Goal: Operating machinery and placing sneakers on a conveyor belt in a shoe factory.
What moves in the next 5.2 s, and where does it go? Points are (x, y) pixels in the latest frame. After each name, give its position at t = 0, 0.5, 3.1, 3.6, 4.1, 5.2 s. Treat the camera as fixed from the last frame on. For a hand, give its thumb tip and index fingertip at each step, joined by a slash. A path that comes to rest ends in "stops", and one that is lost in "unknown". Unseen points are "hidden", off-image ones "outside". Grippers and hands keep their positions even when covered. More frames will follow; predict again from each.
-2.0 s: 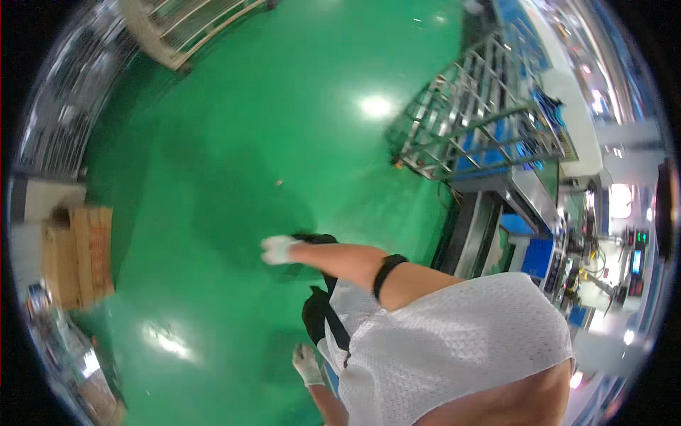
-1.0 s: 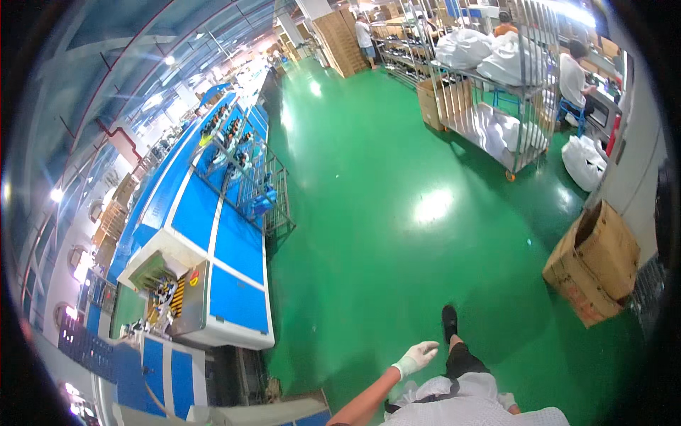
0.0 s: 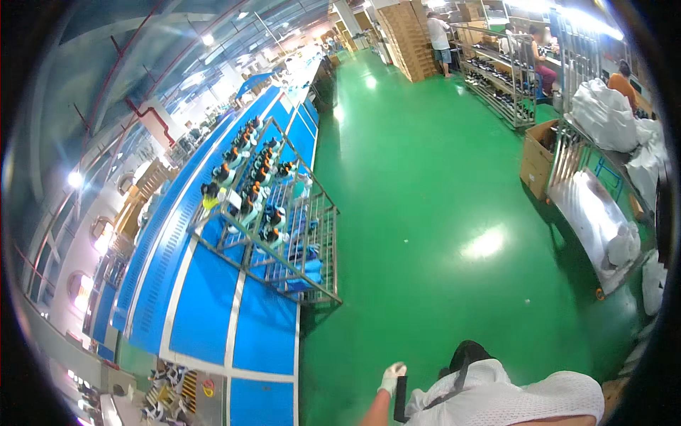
left hand: (390, 372)/(393, 373) (360, 301)/(359, 304) (316, 118)/(316, 122) (313, 112)/(314, 114) (309, 99)/(309, 101) (303, 89)/(303, 91)
right hand: (506, 386)/(507, 383) (446, 273)/(450, 275) (350, 105)/(350, 106) (349, 103)/(351, 104) (340, 96)/(341, 97) (331, 86)/(332, 87)

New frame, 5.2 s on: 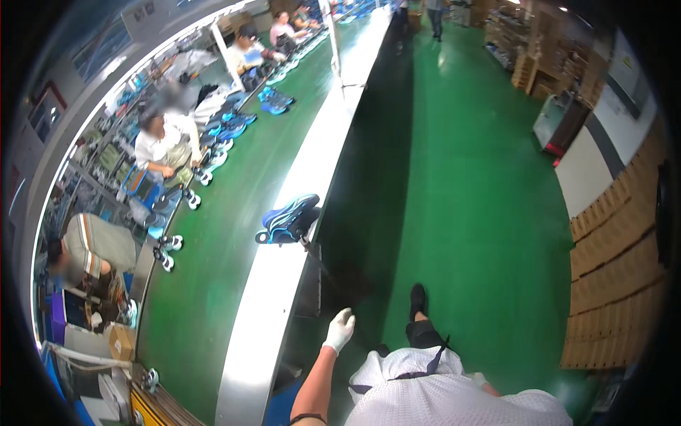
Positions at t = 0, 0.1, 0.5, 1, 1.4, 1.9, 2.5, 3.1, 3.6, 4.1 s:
black and blue sneaker: (292, 218) (292, 218) (292, 218) (290, 250) (291, 211) (315, 190) (316, 159) (330, 156) (376, 257) (323, 330)
left hand: (353, 316)/(350, 309) (360, 295)/(354, 286) (325, 239)/(310, 232) (295, 254)/(286, 264) (292, 206)/(286, 214) (313, 187)/(299, 196) (306, 157)/(295, 168) (348, 154)/(338, 165) (463, 270)/(453, 294) (444, 340)/(439, 352)
right hand: (466, 373)/(464, 374) (465, 360)/(467, 358) (462, 241)/(461, 240) (449, 221)/(451, 221) (437, 199)/(438, 204) (364, 159)/(365, 161) (325, 147)/(328, 167) (340, 145)/(323, 169) (362, 240)/(370, 261) (307, 315)/(321, 335)

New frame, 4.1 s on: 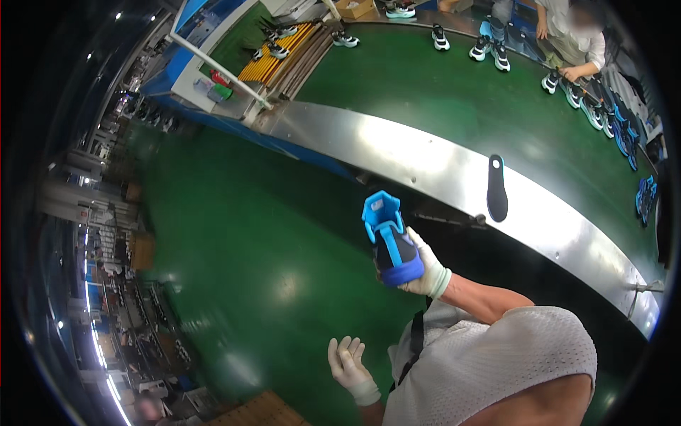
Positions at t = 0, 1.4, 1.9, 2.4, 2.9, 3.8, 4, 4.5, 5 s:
black and blue sneaker: (389, 241) (254, 260) (233, 201) (295, 136) (317, 160) (187, 150) (184, 151) (212, 158) (178, 149)
left hand: (339, 351)/(332, 340) (249, 257)/(249, 260) (224, 194)/(226, 198) (231, 205)/(234, 207) (227, 260)/(232, 263) (182, 207)/(185, 207) (182, 205)/(184, 206) (158, 199)/(159, 199) (156, 191)/(158, 193)
right hand: (409, 227)/(383, 239) (263, 260)/(259, 256) (253, 208)/(252, 209) (294, 142)/(302, 140) (318, 180)/(325, 174) (187, 151)/(191, 151) (183, 152)/(189, 151) (206, 163)/(210, 161) (176, 152)/(178, 152)

